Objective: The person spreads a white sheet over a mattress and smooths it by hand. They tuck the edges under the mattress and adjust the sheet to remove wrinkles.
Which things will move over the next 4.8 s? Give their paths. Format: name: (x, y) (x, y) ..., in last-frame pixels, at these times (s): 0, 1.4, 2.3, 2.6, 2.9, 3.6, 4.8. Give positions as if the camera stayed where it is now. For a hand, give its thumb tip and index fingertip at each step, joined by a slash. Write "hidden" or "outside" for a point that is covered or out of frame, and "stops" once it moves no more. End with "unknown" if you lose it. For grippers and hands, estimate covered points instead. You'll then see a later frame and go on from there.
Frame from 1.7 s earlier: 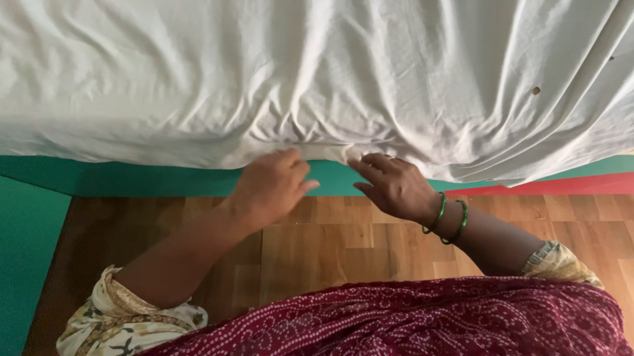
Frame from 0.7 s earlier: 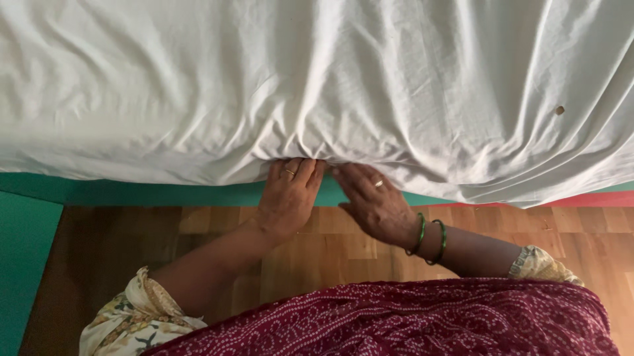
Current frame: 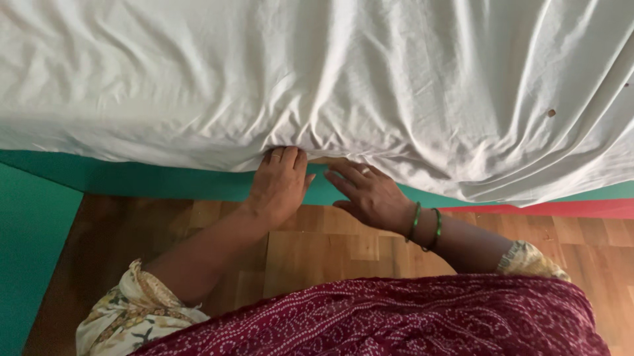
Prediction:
white bed sheet: (342, 85) (349, 95) (351, 83) (346, 87) (357, 99) (340, 95) (357, 93)
left hand: (310, 178)/(302, 153) (251, 171)/(242, 148) (306, 161)/(302, 144) (396, 154)/(403, 106) (390, 118)/(368, 75) (382, 128)/(372, 98) (363, 144)/(359, 133)
right hand: (338, 209)/(328, 174) (291, 199)/(276, 160) (314, 185)/(310, 163) (433, 107)/(443, 92) (562, 80)/(595, 76) outside (477, 110)/(475, 100)

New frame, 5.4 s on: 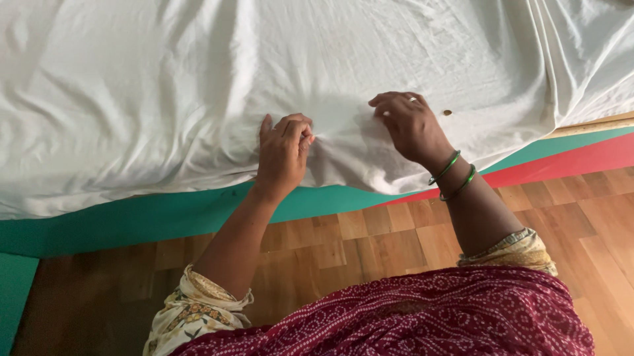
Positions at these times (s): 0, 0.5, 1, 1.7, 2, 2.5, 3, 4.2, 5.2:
white bed sheet: (302, 94) (307, 95) (306, 92) (300, 90) (298, 88) (301, 88) (293, 90) (261, 108) (248, 115)
left hand: (309, 136)/(307, 133) (310, 132)/(307, 131) (322, 140)/(318, 137) (329, 157)/(331, 155) (337, 174)/(334, 156) (327, 166)/(334, 159) (327, 179)/(335, 167) (229, 152)/(205, 110) (160, 110)/(137, 79)
right hand: (382, 117)/(380, 114) (367, 122)/(364, 117) (378, 115)/(380, 111) (397, 130)/(391, 131) (402, 127)/(405, 119) (452, 90)/(457, 88) (452, 99)/(461, 97) (303, 153)/(307, 107) (219, 117)/(214, 84)

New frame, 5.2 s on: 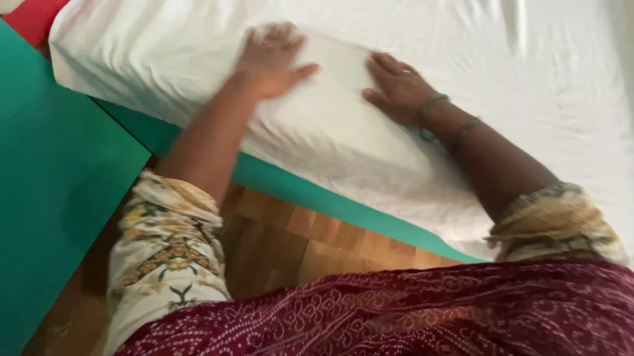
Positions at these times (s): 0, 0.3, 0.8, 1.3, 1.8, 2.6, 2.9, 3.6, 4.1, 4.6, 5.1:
white bed sheet: (386, 99) (362, 97) (383, 84) (403, 85) (414, 91) (399, 93) (411, 97) (391, 84) (409, 93) (399, 111) (372, 103)
left hand: (310, 69)/(297, 33) (151, 8)/outside unknown
right hand: (367, 92)/(371, 58) (404, 103)/(413, 68) (401, 59)/(412, 35) (434, 110)/(455, 63) (503, 133)/(532, 97) (420, 94)/(430, 62) (552, 77)/(582, 42) (396, 58)/(406, 26) (481, 56)/(518, 31) (611, 113)/outside (465, 138)/(499, 107)

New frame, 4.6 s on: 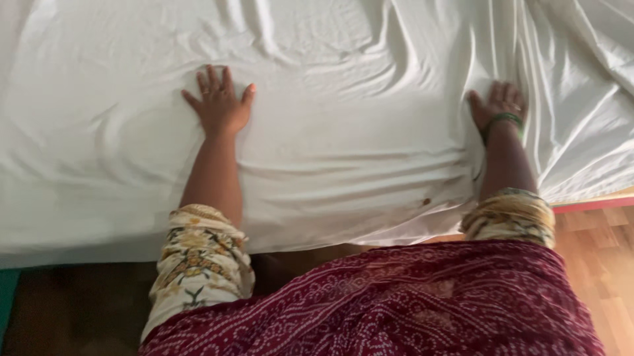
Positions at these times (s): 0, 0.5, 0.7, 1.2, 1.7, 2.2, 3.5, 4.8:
white bed sheet: (322, 124) (298, 121) (300, 117) (324, 102) (317, 97) (302, 109) (320, 90) (304, 82)
left hand: (253, 90)/(225, 70) (325, 110)/(320, 82) (337, 124)/(334, 100) (313, 116)/(308, 93) (261, 91)/(253, 69) (263, 96)/(248, 76) (327, 91)/(327, 86) (332, 143)/(331, 135)
right hand: (470, 92)/(501, 78) (377, 132)/(394, 104) (364, 141)/(375, 114) (433, 120)/(451, 97) (429, 113)/(444, 84) (439, 96)/(448, 81) (388, 146)/(380, 131) (402, 94)/(389, 84)

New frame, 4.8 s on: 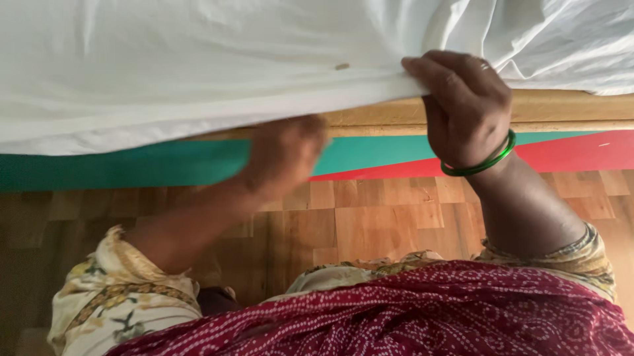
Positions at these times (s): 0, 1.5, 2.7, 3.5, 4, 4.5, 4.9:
white bed sheet: (277, 59) (279, 73) (268, 57) (252, 57) (255, 57) (248, 55) (285, 83)
left hand: (321, 140)/(320, 128) (278, 157)/(273, 136) (345, 75)/(350, 62) (366, 129)/(373, 83) (326, 123)/(329, 67) (302, 97)/(317, 80) (321, 166)/(332, 160)
right hand: (431, 84)/(414, 69) (413, 133)/(407, 125) (486, 49)/(487, 39) unknown

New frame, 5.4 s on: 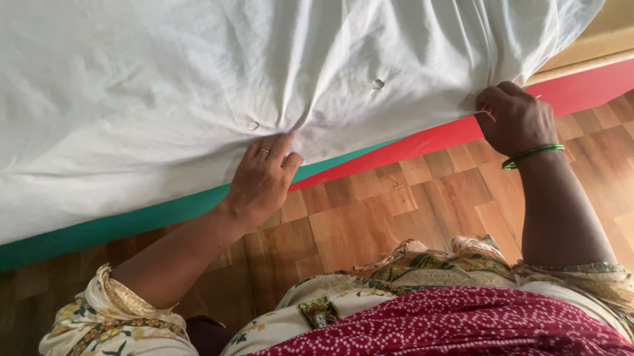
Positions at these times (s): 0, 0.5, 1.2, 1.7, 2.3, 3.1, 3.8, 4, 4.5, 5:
white bed sheet: (243, 91) (234, 82) (259, 67) (271, 36) (235, 72) (246, 74) (264, 44) (251, 51) (247, 54) (265, 47)
left hand: (286, 168)/(290, 161) (340, 176)/(334, 150) (379, 79)/(365, 22) (354, 99)/(345, 40) (374, 90)/(361, 28) (407, 88)/(395, 43) (344, 72)/(338, 27) (306, 70)/(297, 29) (339, 92)/(324, 43) (330, 126)/(319, 54)
right hand: (480, 113)/(481, 109) (463, 87)/(467, 90) outside outside (519, 9)/(530, 5) (562, 56)/(578, 51) (538, 41)/(551, 50) (532, 2)/(537, 29) (480, 14)/outside (572, 14)/(570, 6)

